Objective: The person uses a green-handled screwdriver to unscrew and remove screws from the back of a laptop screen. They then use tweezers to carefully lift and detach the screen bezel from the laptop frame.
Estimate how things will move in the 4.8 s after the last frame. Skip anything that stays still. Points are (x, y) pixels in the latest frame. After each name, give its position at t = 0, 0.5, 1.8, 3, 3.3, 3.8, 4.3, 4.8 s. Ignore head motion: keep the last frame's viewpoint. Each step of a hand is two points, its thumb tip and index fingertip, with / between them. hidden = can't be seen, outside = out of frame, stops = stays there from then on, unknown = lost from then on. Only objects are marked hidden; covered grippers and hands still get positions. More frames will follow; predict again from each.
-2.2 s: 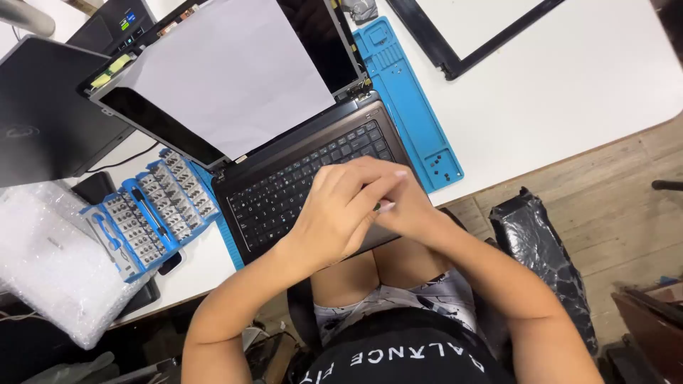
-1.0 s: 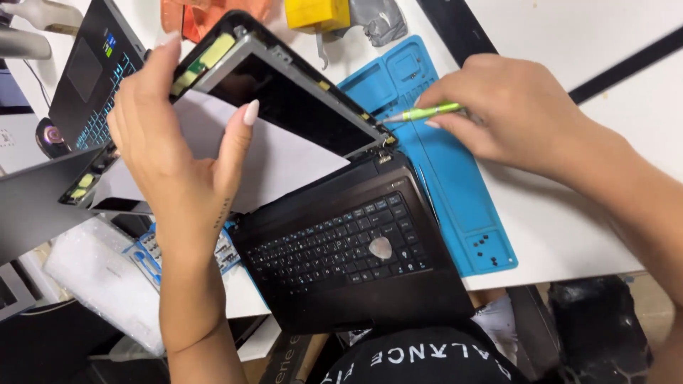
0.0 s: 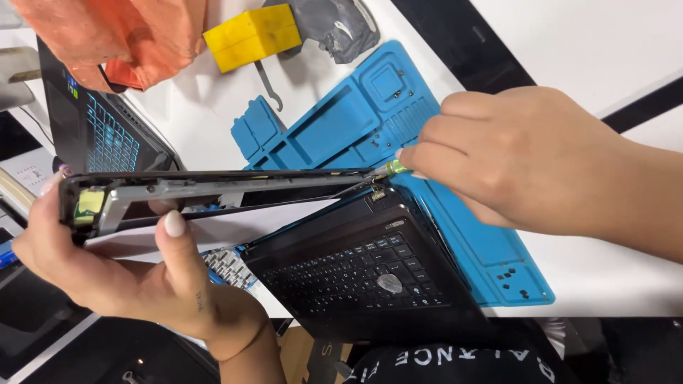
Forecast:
green-handled screwdriver: (397, 166) (399, 165) (392, 167) (405, 163) (409, 162) (410, 156) (405, 159) (397, 167)
left hand: (167, 216)/(55, 186) (174, 216)/(57, 189) (188, 210)/(64, 198) (402, 197)/(371, 165) (402, 165)/(389, 156) (409, 166)/(386, 148) (412, 166)/(382, 152) (408, 165)/(385, 156)
right hand: (457, 153)/(417, 154) (433, 161)/(415, 154) (435, 148)/(428, 163) (401, 152)/(421, 166) (413, 196)/(418, 143) (447, 158)/(459, 167) (423, 157)/(477, 172) (412, 163)/(487, 171)

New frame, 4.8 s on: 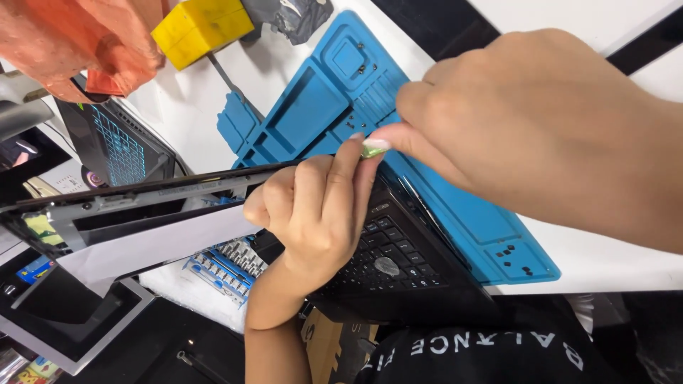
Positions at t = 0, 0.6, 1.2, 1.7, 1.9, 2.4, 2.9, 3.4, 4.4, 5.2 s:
left hand: (379, 148)/(354, 140) (372, 150)/(350, 136) (372, 152)/(350, 139) (391, 181)/(367, 178) (400, 199)/(401, 206) (466, 285)/(438, 234) (471, 287)/(434, 237) (452, 243)/(453, 243) (434, 221)/(423, 235) (466, 276)/(461, 249)
right hand: (390, 144)/(474, 145) (375, 158)/(425, 123) (408, 107)/(404, 132) (444, 105)/(421, 136) (376, 149)/(434, 134) (373, 149)/(425, 134) (373, 147)/(422, 127) (365, 146)/(426, 124) (368, 141)/(434, 128) (386, 158)/(412, 133)

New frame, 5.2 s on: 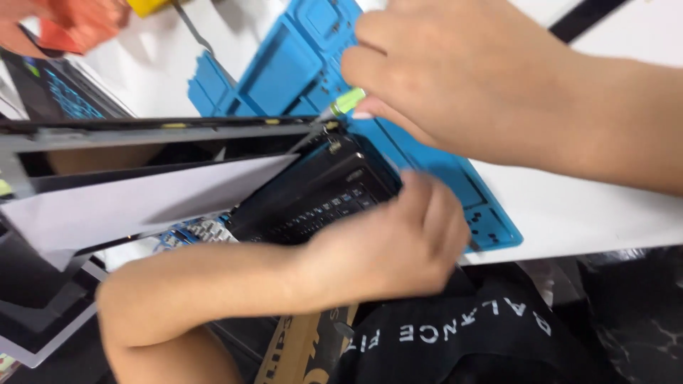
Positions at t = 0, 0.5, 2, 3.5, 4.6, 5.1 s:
green-handled screwdriver: (348, 102) (347, 101) (335, 99) (352, 44) (252, 95) (244, 77)
metal tweezers: hidden (379, 252) (297, 209) (346, 180) (213, 253) (206, 247)
left hand: (438, 222)/(434, 200) (360, 241)/(353, 237) (312, 197)/(298, 191) (361, 166)/(349, 160) (234, 231)/(199, 242) (232, 231)/(198, 236)
right hand: (363, 110)/(388, 85) (355, 109)/(390, 83) (344, 95)/(370, 84) (357, 59)/(366, 35) (260, 104)/(255, 73) (258, 82)/(253, 59)

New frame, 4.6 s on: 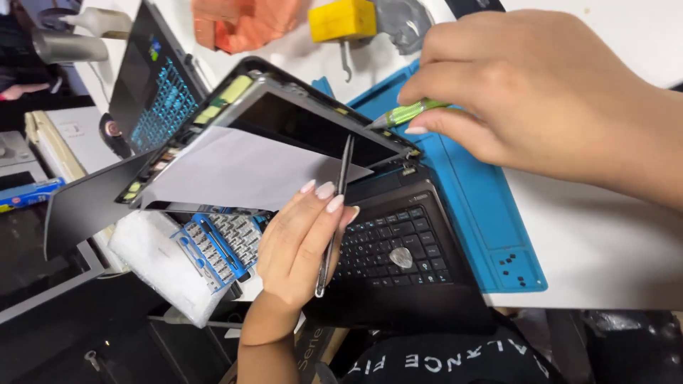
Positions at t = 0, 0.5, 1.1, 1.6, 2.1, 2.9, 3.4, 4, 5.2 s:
green-handled screwdriver: (409, 112) (405, 100) (412, 102) (397, 105) (400, 108) (392, 111) (408, 112) (399, 110) (389, 107)
left hand: (347, 207)/(337, 201) (352, 204)/(341, 195) (352, 203)/(343, 194) (346, 205)/(338, 195) (348, 208)/(340, 198) (354, 205)/(348, 197) (351, 207)/(345, 198) (354, 205)/(349, 195) (356, 202)/(349, 194)
right hand: (417, 118)/(413, 100) (420, 105)/(412, 91) (410, 99)/(413, 110) (407, 108)/(407, 99) (388, 118)/(449, 110) (397, 113)/(441, 113) (413, 121)/(457, 111) (401, 117)/(440, 115) (407, 77)/(422, 89)

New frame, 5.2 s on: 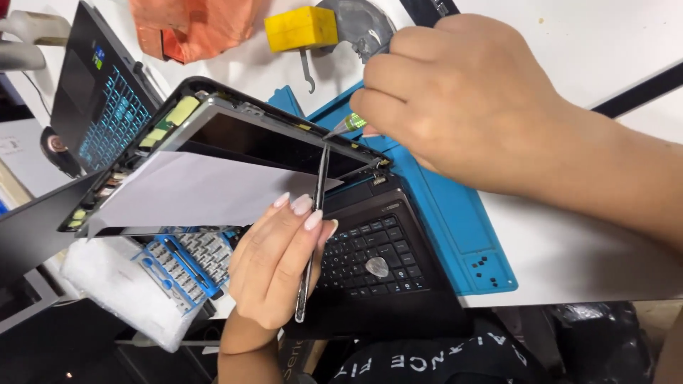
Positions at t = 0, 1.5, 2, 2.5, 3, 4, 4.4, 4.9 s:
green-handled screwdriver: (354, 122) (354, 122) (366, 122) (357, 127) (369, 120) (368, 119) (360, 124) (358, 124)
right hand: (370, 91)/(387, 103) (372, 114)/(392, 120) (398, 123)/(396, 122) (371, 128)/(365, 114) (384, 121)/(379, 109) (370, 130)/(396, 109) (385, 113)/(400, 114) (422, 108)/(400, 114)

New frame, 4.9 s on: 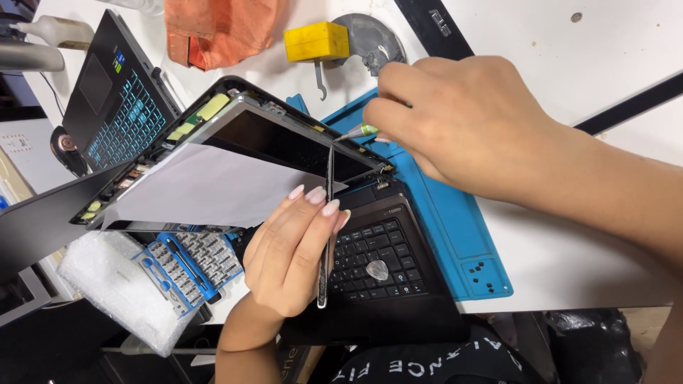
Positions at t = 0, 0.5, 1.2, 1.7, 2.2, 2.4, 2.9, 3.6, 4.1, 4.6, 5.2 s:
green-handled screwdriver: (366, 129) (370, 126) (369, 126) (368, 127) (368, 131) (368, 132) (373, 136) (438, 114) (402, 106) (337, 79) (309, 80)
metal tweezers: (327, 226) (332, 224) (334, 221) (333, 221) (332, 221) (333, 221) (329, 223) (407, 197) (351, 228) (240, 235) (242, 221)
left hand: (340, 213)/(331, 206) (344, 209)/(335, 201) (347, 207)/(337, 199) (348, 208)/(338, 197) (346, 208)/(336, 197) (347, 205)/(336, 196) (342, 209)/(336, 202) (422, 191)/(417, 181) (367, 216)/(359, 211) (256, 220)/(241, 217) (259, 213)/(242, 204)
right hand: (426, 117)/(405, 121) (379, 134)/(388, 115) (374, 133)/(400, 118) (374, 134)/(393, 122) (373, 142)/(386, 123) (371, 139)/(391, 124) (378, 140)/(382, 127) (444, 122)/(488, 129) (420, 117)/(401, 96) (339, 80)/(341, 68) (322, 78)/(322, 71)

